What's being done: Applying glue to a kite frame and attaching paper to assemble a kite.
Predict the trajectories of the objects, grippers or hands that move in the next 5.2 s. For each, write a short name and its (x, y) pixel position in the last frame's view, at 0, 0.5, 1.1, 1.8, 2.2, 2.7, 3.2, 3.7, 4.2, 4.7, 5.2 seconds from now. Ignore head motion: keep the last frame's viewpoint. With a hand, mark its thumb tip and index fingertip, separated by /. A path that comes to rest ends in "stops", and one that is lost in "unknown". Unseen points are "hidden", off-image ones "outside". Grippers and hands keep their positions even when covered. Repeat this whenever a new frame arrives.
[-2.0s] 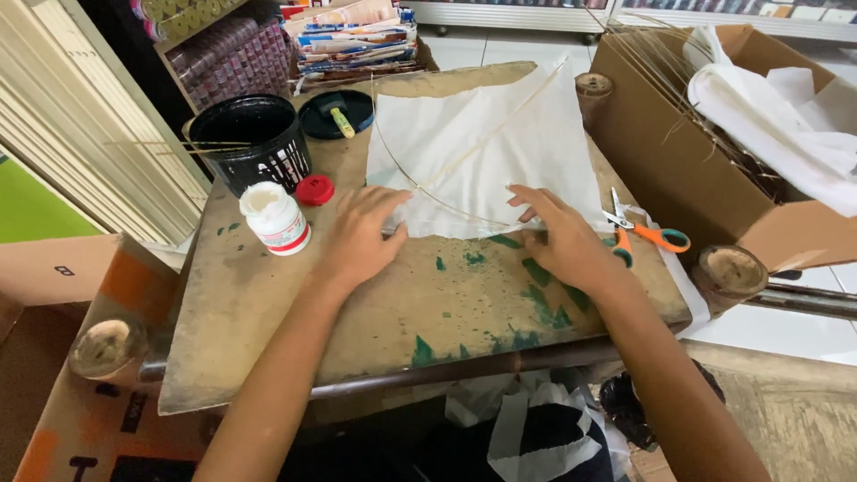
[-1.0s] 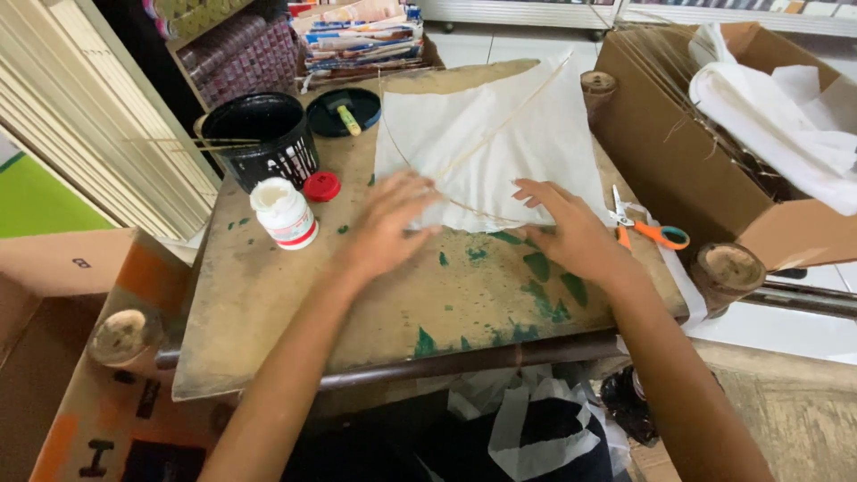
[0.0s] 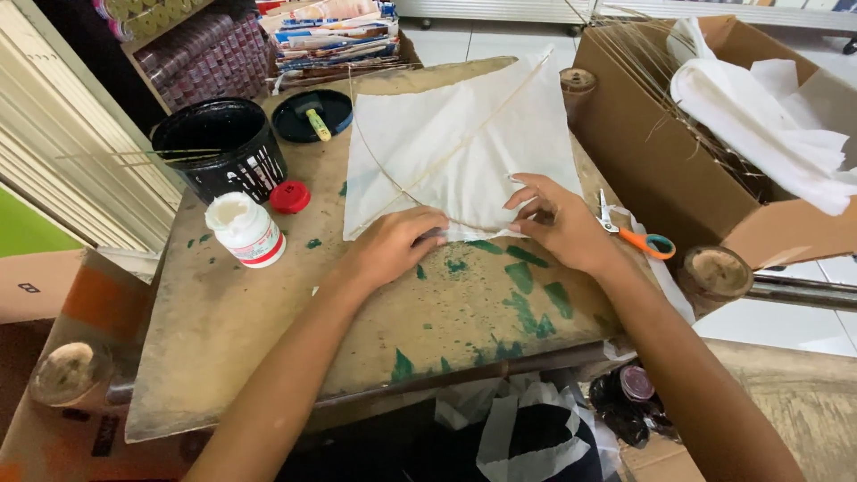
left hand: (440, 240)/(451, 230) (442, 242)/(449, 227) (431, 224)/(449, 223) (451, 222)/(460, 211) (443, 218)/(457, 196) (488, 227)/(465, 183) (473, 221)/(468, 182) (416, 231)/(428, 207) (403, 244)/(411, 228) stops
right hand: (516, 229)/(511, 178) (512, 233)/(507, 181) (513, 231)/(508, 185) (521, 227)/(512, 184) (527, 223)/(518, 188) (510, 230)/(508, 187) (514, 227)/(521, 181) (534, 206)/(524, 178) (443, 232)/(424, 206) (448, 231)/(425, 200) (458, 224)/(448, 179)

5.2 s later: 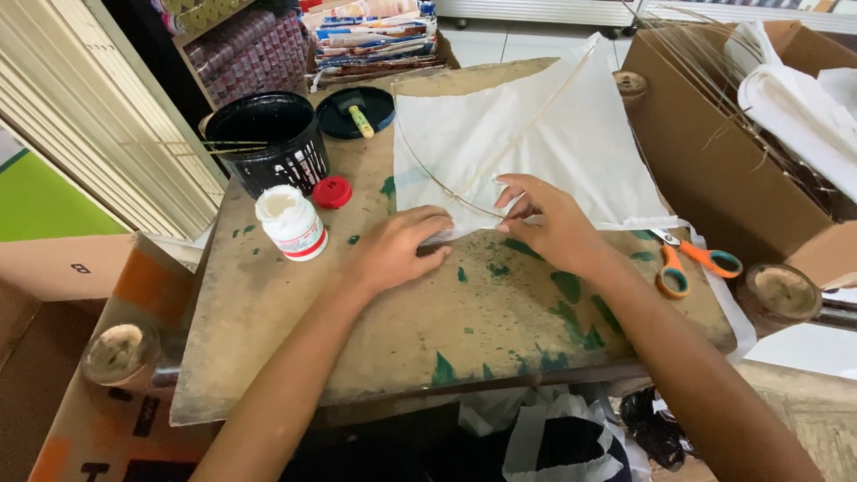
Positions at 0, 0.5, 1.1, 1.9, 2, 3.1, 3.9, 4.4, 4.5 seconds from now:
left hand: (444, 246)/(452, 233) (437, 233)/(442, 234) (430, 233)/(433, 232) (428, 222)/(417, 214) (439, 230)/(431, 221) (431, 221)/(433, 211) (418, 216)/(432, 188) (476, 222)/(448, 176) (471, 221)/(444, 177)
right hand: (504, 227)/(497, 180) (507, 230)/(497, 190) (520, 233)/(505, 186) (510, 238)/(496, 187) (511, 233)/(497, 186) (510, 231)/(502, 184) (506, 225)/(505, 178) (487, 223)/(489, 179) (482, 228)/(485, 183)

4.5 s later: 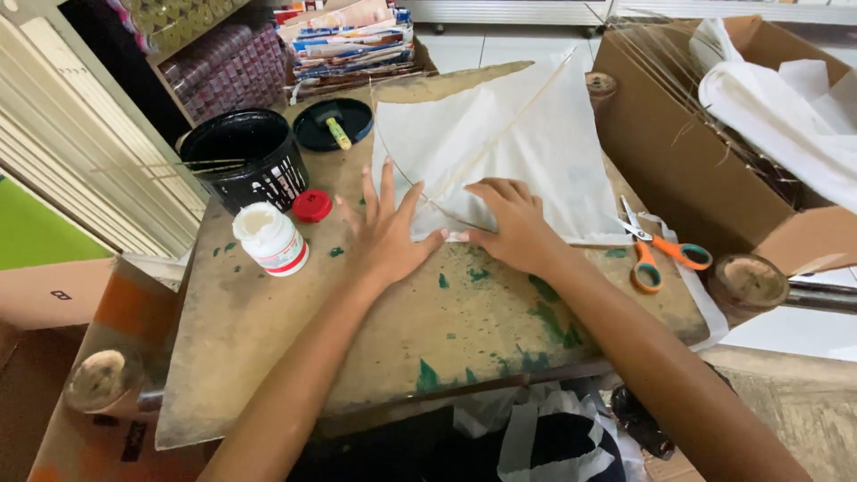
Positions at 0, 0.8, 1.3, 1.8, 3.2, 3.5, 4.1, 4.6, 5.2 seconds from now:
left hand: (449, 229)/(421, 186) (405, 249)/(395, 225) (392, 242)/(384, 217) (377, 224)/(380, 200) (384, 224)/(391, 194) (382, 224)/(385, 196) (376, 221)/(383, 194) (368, 225)/(376, 196) (371, 224)/(377, 199)
right hand: (461, 235)/(462, 190) (453, 227)/(440, 185) (403, 231)/(401, 183) (409, 212)/(405, 172) (432, 234)/(407, 189) (467, 249)/(430, 180) (439, 236)/(397, 202) (428, 237)/(399, 194) (413, 241)/(405, 196)

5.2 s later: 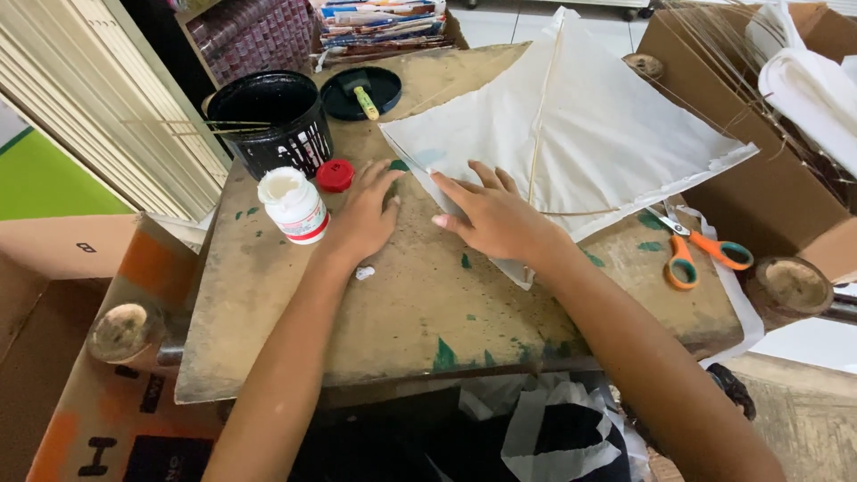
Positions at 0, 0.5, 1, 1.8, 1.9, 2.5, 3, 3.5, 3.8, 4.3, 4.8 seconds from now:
white glue jar with red label: (295, 206) (295, 206) (295, 206) (295, 206) (295, 206) (295, 206) (295, 206) (295, 206) (286, 208) (272, 210) (301, 195)
left hand: (395, 199)/(402, 174) (396, 200)/(401, 175) (387, 196)/(388, 146) (420, 205)/(409, 173) (420, 205)/(411, 172) (374, 162)/(362, 121) (388, 160)/(369, 119) (408, 181)/(399, 134) (324, 169)/(314, 132) (259, 241)/(242, 191) (305, 223)/(287, 166)
right hand: (438, 219)/(432, 172) (471, 191)/(454, 163) (450, 212)/(430, 182) (449, 215)/(433, 179) (451, 211)/(434, 181) (447, 210)/(437, 178) (444, 212)/(437, 178) (452, 186)/(439, 142) (387, 170)/(377, 119) (290, 223)/(270, 189) (320, 220)/(298, 183)

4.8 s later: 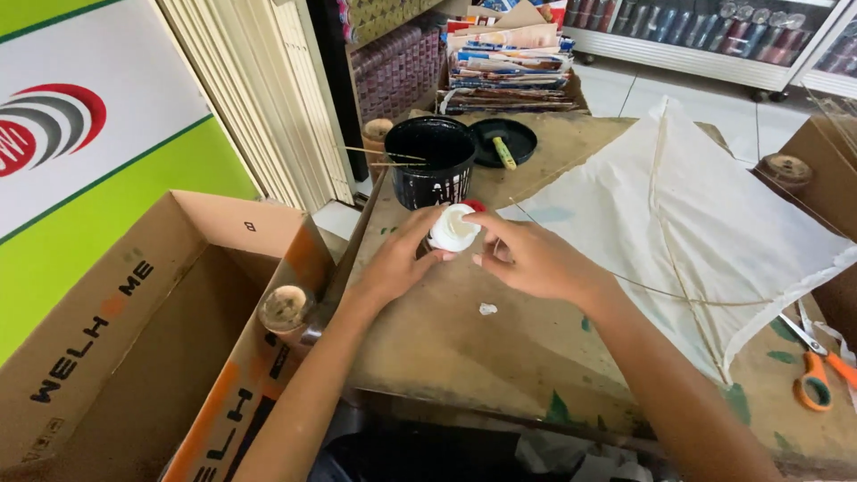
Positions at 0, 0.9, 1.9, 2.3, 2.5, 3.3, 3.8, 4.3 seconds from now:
white paper kite with bamboo frame: (666, 228) (666, 228) (666, 228) (666, 228) (666, 228) (670, 226) (681, 237) (686, 234)
white glue jar with red label: (453, 230) (461, 238) (465, 241) (465, 243) (460, 234) (431, 231) stops
left hand: (452, 255)/(452, 205) (460, 259)/(458, 215) (461, 263)/(464, 223) (460, 263)/(466, 228) (457, 257)/(456, 215) (534, 270)/(526, 273) (564, 271)/(557, 266) (567, 288)/(596, 265)
right hand: (478, 260)/(463, 224) (495, 271)/(476, 246) (502, 280)/(477, 258) (506, 283)/(477, 259) (506, 268)/(478, 245) (684, 332)/(664, 292) (642, 341)/(622, 291) (590, 353)/(587, 303)

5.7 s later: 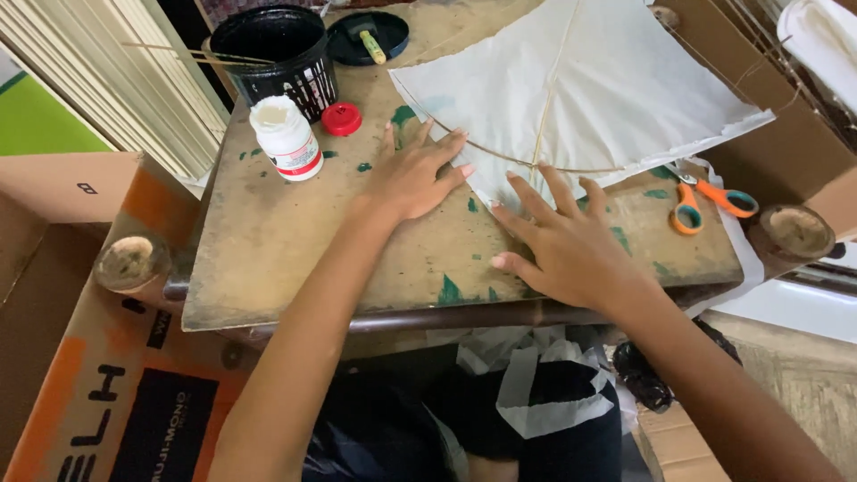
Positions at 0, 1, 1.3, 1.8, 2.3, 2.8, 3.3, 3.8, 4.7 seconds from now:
white glue jar with red label: (287, 139) (287, 139) (287, 139) (287, 139) (287, 139) (287, 139) (287, 139) (293, 134) (332, 155)
left hand: (472, 166)/(465, 136) (476, 169)/(466, 136) (474, 171)/(465, 136) (473, 158)/(475, 118) (464, 151)/(467, 117) (378, 136)/(374, 105) (260, 156)/(243, 112) (282, 134)/(273, 100) (332, 177)/(325, 126)
right hand: (495, 261)/(498, 211) (501, 271)/(510, 217) (507, 295)/(519, 235) (541, 249)/(521, 196) (539, 242)/(514, 197) (441, 176)/(418, 121) (303, 146)/(281, 117) (315, 160)/(290, 134) (368, 214)/(343, 177)

